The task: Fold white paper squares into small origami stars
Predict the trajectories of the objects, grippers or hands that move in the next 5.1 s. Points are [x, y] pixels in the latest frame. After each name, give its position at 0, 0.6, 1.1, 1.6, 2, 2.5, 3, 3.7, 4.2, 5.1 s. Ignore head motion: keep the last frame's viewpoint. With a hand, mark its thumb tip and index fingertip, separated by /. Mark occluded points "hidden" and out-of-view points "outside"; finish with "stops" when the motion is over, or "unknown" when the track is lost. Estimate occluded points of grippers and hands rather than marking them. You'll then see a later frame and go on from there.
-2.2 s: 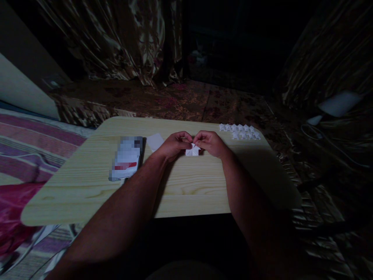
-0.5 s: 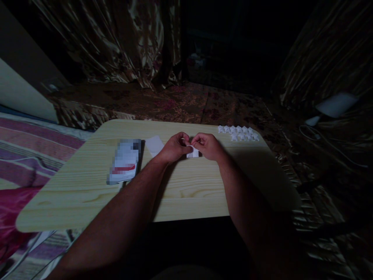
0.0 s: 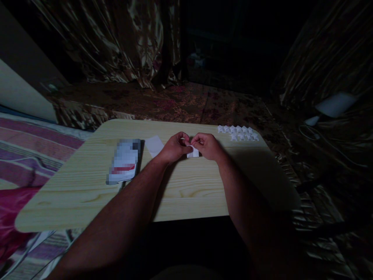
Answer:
folded white origami paper: [194, 152] [194, 153] [192, 150] [193, 148] [193, 147] [190, 143] [189, 142] [189, 140] [188, 138] [187, 137]
left hand: [193, 150]/[189, 141] [196, 150]/[190, 141] [195, 149]/[190, 140] [195, 148]/[190, 139] [195, 148]/[190, 139] [192, 148]/[188, 136] [194, 147]/[189, 137] [191, 145]/[186, 135] stops

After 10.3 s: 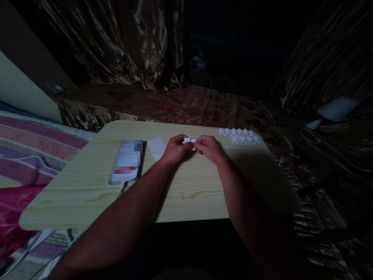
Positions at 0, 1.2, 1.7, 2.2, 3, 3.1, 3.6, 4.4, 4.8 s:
folded white origami paper: [190, 142] [189, 146] [189, 149] [190, 146] [190, 152] [190, 152] [192, 155] stops
left hand: [193, 145]/[192, 143] [189, 145]/[189, 137] [189, 145]/[189, 141] [190, 142]/[189, 138] [192, 146]/[192, 144] [192, 147]/[193, 145] [193, 150]/[194, 146] [194, 152]/[192, 143] [195, 153]/[193, 143]

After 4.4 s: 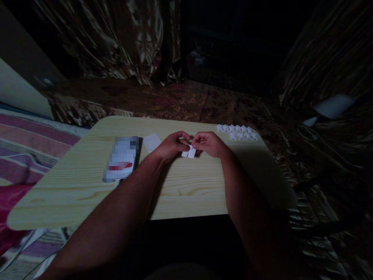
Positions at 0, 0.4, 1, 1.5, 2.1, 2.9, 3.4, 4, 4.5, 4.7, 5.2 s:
folded white origami paper: [190, 152] [192, 152] [193, 151] [193, 151] [193, 147] [191, 145] [191, 146] [191, 147] [190, 143] stops
right hand: [193, 147]/[193, 145] [192, 145]/[194, 145] [193, 143]/[193, 144] [193, 142]/[193, 143] [193, 139]/[193, 139] [194, 142]/[193, 143] stops

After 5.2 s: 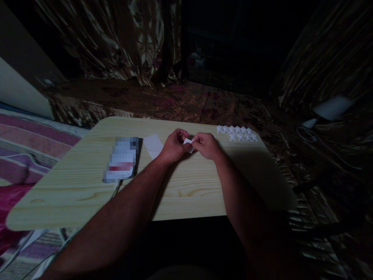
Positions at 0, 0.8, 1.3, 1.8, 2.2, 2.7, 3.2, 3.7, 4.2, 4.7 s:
folded white origami paper: [189, 143] [188, 140] [189, 138] [188, 138] [190, 138] [191, 138] [192, 138] [186, 134] [187, 133] [186, 137]
left hand: [193, 146]/[188, 136] [193, 146]/[189, 135] [191, 143]/[187, 133] [191, 144]/[185, 133] [190, 143]/[188, 130] [191, 143]/[188, 133] [192, 144]/[189, 135] [187, 140]/[183, 132] [188, 140]/[185, 134] [191, 142]/[187, 140]

